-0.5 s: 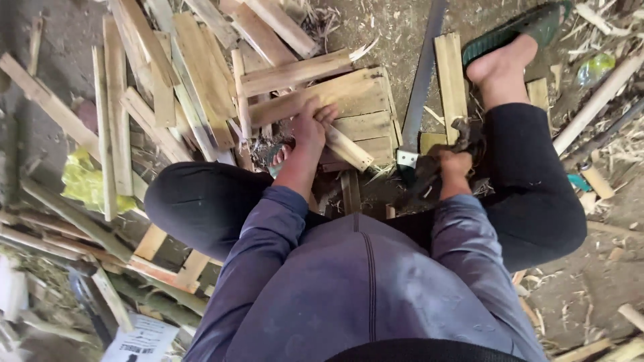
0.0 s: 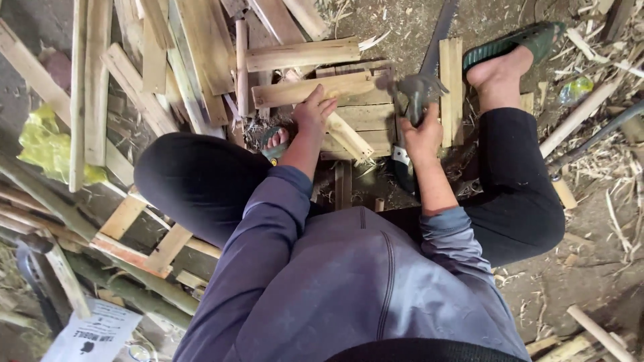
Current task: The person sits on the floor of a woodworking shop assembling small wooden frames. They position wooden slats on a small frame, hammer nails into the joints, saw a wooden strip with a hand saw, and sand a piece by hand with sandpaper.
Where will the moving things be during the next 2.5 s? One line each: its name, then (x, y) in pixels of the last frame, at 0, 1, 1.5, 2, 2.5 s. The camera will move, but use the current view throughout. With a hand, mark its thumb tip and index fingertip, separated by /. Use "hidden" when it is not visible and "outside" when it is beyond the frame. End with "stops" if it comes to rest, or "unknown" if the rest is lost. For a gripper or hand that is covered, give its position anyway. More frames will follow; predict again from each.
claw hammer: (418, 109) (385, 63) (383, 74) (439, 104) (456, 110)
light wooden slat: (314, 89) (308, 86) (307, 86) (357, 70) (368, 99)
left hand: (320, 88)/(319, 90) (316, 85)/(320, 87) (315, 85)/(319, 84) (354, 91)/(348, 63) (360, 107)/(355, 99)
right hand: (405, 121)/(421, 107) (382, 86)/(386, 51) (384, 94)/(388, 65) (430, 124)/(448, 103) (446, 124)/(464, 109)

